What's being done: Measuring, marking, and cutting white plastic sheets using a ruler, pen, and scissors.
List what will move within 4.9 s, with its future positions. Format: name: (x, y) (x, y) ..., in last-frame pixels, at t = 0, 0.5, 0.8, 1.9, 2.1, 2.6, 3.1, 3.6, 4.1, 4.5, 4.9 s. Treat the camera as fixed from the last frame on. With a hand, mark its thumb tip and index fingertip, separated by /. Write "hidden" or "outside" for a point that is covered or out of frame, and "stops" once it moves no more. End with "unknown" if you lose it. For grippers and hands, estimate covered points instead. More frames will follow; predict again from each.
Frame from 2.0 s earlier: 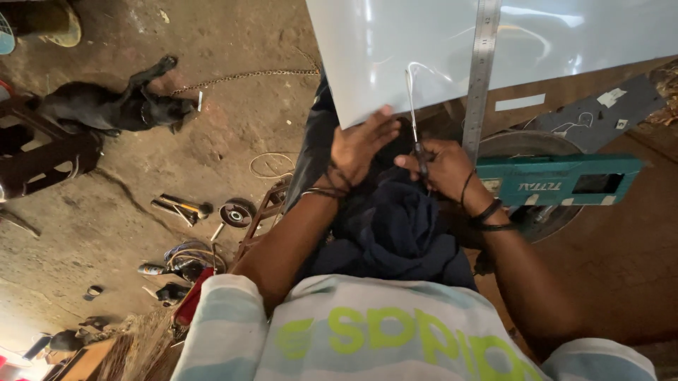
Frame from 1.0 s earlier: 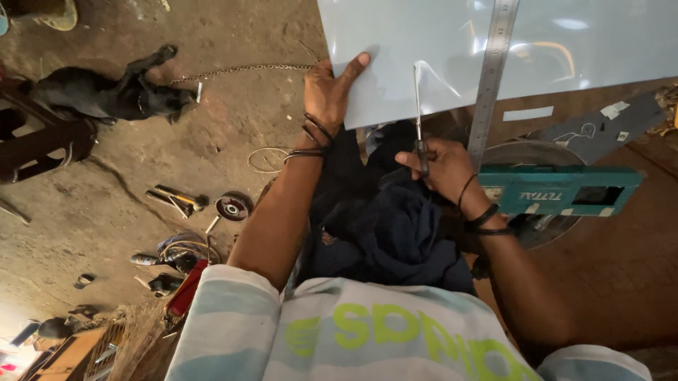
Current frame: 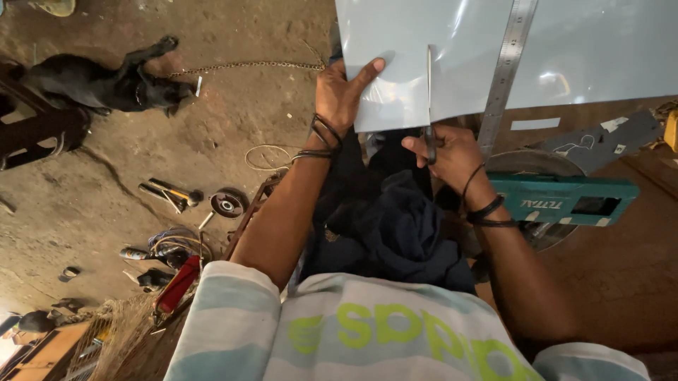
black-handled scissors: (430, 114) (431, 106) (429, 132) (469, 135) (448, 135) (437, 122) (433, 80) (433, 73) (430, 72) (430, 50) (429, 52)
long white plastic strip: (386, 64) (385, 61) (385, 59) (383, 33) (384, 33) (385, 38) (386, 43) (385, 47) (385, 43) (383, 26) (383, 26)
left hand: (381, 65)/(369, 75) (379, 67)/(368, 79) (375, 65)/(367, 79) (373, 53)/(368, 72) (367, 51)/(367, 72) (368, 49)/(368, 71) (368, 49)/(367, 69) (374, 50)/(370, 71) (374, 51)/(369, 75) (372, 56)/(368, 79) (368, 55)/(365, 80)
right hand: (405, 141)/(421, 159) (405, 132)/(416, 150) (407, 155)/(419, 171) (451, 157)/(454, 159) (437, 159)/(440, 165) (426, 141)/(437, 163) (426, 107)/(424, 121) (430, 101)/(420, 111) (427, 103)/(421, 115) (427, 75)/(419, 99) (421, 73)/(423, 99)

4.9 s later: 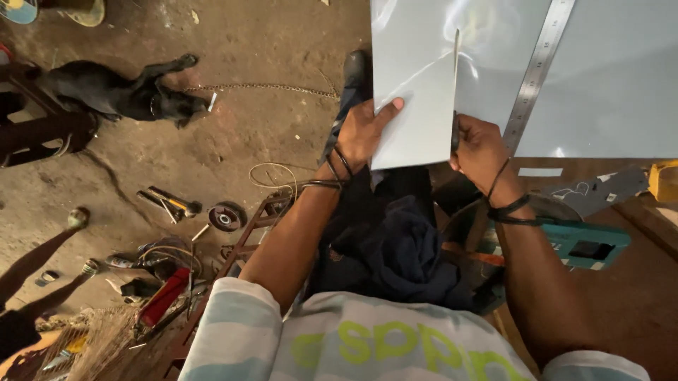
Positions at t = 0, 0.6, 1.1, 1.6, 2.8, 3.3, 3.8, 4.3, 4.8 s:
black-handled scissors: (454, 103) (458, 84) (456, 68) (460, 57) (463, 50) (466, 39) (461, 40) (465, 17) outside
long white plastic strip: (414, 76) (416, 64) (416, 42) (418, 36) (418, 22) (421, 14) (419, 9) outside outside
right hand: (446, 120)/(446, 142) (448, 107)/(449, 125) (448, 98)/(450, 113) (449, 79)/(451, 104) (453, 72)/(454, 96) (455, 63)/(455, 80) (453, 66)/(452, 83) (454, 48)/(452, 69) (456, 30)/(454, 53)

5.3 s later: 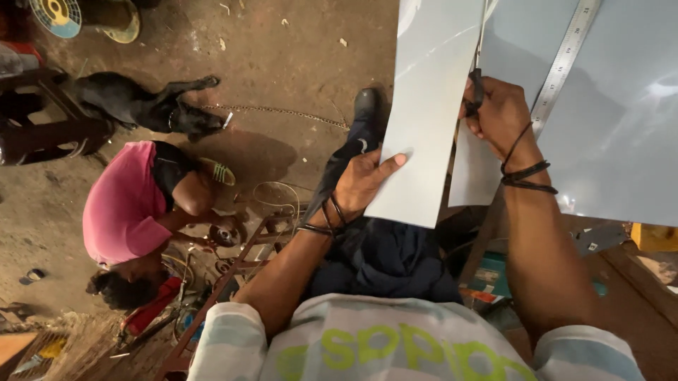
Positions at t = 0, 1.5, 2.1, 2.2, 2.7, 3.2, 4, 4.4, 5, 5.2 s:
black-handled scissors: (477, 66) (480, 36) (486, 16) (487, 9) outside outside outside outside outside outside
long white plastic strip: (434, 64) (438, 40) (442, 32) (442, 32) (443, 27) (443, 21) (447, 16) (445, 19) (439, 4) outside
left hand: (407, 157)/(401, 168) (404, 160)/(397, 175) (402, 158)/(396, 172) (401, 159)/(395, 173) (398, 160)/(393, 173) (386, 163)/(391, 169) (380, 165)/(390, 168) (376, 167)/(385, 169) (311, 86)/(324, 79) (310, 93)/(323, 99)
right hand: (467, 82)/(463, 103) (475, 56)/(473, 77) (479, 37)/(475, 56) (475, 24)/(473, 50) (478, 11)/(476, 36) outside/(474, 18) outside outside outside outside

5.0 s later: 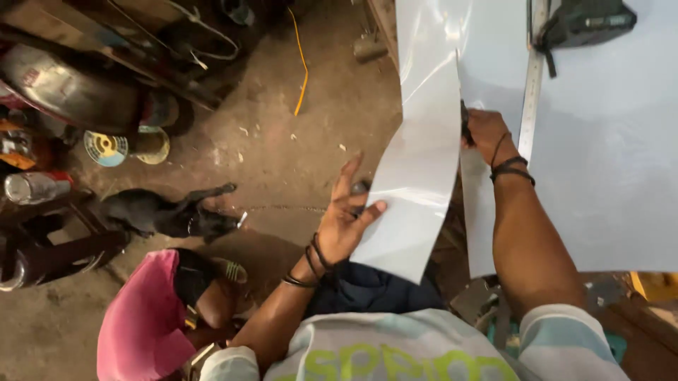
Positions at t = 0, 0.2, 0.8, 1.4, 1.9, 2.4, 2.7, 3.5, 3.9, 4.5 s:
black-handled scissors: (462, 101) (466, 81) (465, 92) (476, 107) (480, 106) (478, 102) (478, 102) (476, 92) (475, 92) (472, 76)
long white plastic strip: (429, 132) (440, 123) (440, 123) (447, 126) (446, 123) (445, 121) (445, 125) (443, 118) stops
left hand: (389, 208)/(390, 201) (404, 217)/(407, 218) (425, 142)/(411, 137) (443, 135)/(435, 137) (443, 138)/(436, 143) (440, 139)/(435, 144) (438, 144)/(433, 149) stops
right hand: (462, 114)/(459, 122) (462, 118)/(460, 124) (465, 130)/(464, 131) (479, 142)/(478, 142) (477, 127)/(473, 132) (477, 122)/(474, 126) (477, 123)/(474, 129) (473, 107)/(475, 117) (473, 106)/(475, 118) (468, 88)/(476, 102)

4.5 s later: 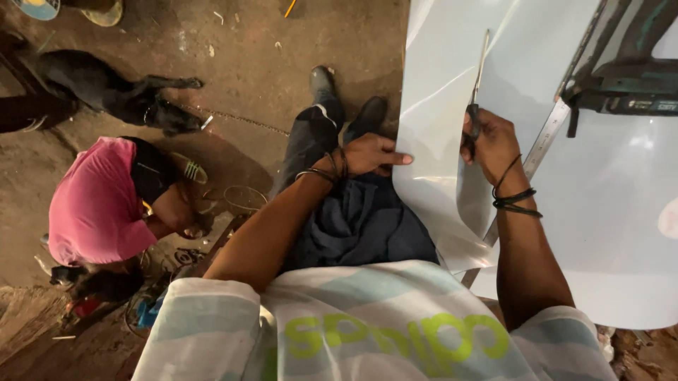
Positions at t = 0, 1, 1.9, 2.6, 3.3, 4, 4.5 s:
black-handled scissors: (474, 102) (478, 68) (481, 52) (482, 39) (482, 27) (493, 11) (490, 7)
long white plastic strip: (433, 116) (432, 111) (432, 105) (432, 100) (430, 99) stops
left hand: (405, 164)/(402, 159) (403, 166)/(401, 162) (402, 164)/(399, 172) (402, 165)/(404, 169) (399, 165)/(399, 173) stops
right hand: (463, 115)/(464, 133) (468, 82)/(466, 106) (470, 63)/(471, 92) (471, 51)/(475, 78) (470, 35)/(472, 64) (479, 13)/(485, 46) (475, 5)/(480, 36)

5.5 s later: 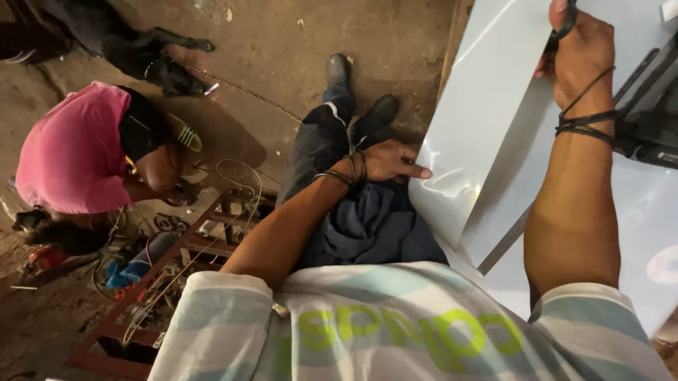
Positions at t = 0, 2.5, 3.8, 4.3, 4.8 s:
black-handled scissors: (567, 16) hidden (543, 145) stops
long white plastic strip: (480, 101) outside (281, 14) outside outside
left hand: (425, 177)/(415, 180) (242, 70)/(222, 43) (227, 19)/outside outside outside
right hand: outside/(548, 37) (548, 25)/(538, 14) (383, 121)/(425, 77) (355, 62)/(370, 43) (412, 85)/(436, 78)

